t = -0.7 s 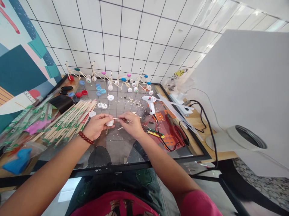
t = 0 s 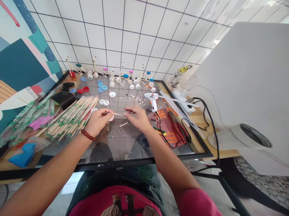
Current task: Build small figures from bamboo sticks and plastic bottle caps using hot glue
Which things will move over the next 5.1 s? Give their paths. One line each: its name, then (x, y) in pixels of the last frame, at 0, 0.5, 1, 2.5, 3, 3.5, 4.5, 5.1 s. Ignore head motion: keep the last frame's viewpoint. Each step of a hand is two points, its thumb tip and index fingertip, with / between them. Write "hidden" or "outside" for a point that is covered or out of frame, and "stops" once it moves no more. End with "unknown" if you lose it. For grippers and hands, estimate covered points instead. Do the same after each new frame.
white plastic bottle cap: (111, 118) (109, 114) (112, 117) (112, 117) (110, 117) (112, 114) (108, 107) (108, 108)
short bamboo stick: (117, 114) (114, 109) (116, 111) (116, 111) (116, 115) (123, 115) stops
short bamboo stick: (124, 124) (124, 117) (116, 121) (118, 119) (122, 121) stops
white hot glue gun: (152, 98) (152, 98) (152, 98) (152, 98) (152, 98) (152, 98) (148, 94) (127, 106)
left hand: (117, 113)/(113, 114) (111, 109)/(110, 110) (112, 112)/(112, 112) (113, 112)/(112, 112) (116, 113)/(112, 114) (119, 116)/(115, 111) (114, 109)/(109, 106) (114, 109)/(109, 106)
right hand: (123, 115)/(122, 112) (124, 118)/(123, 120) (116, 120)/(117, 115) (116, 121)/(119, 105) (120, 122)/(118, 114) (123, 116)/(122, 116) (147, 99)/(147, 98) (129, 113)/(127, 110)

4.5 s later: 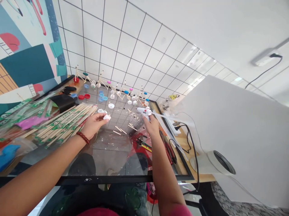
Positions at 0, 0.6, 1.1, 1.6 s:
white hot glue gun: (145, 112) (126, 120) stops
right hand: (143, 116)/(142, 114) (125, 126)/(123, 123) (125, 126)/(123, 122) (126, 125)/(124, 120)

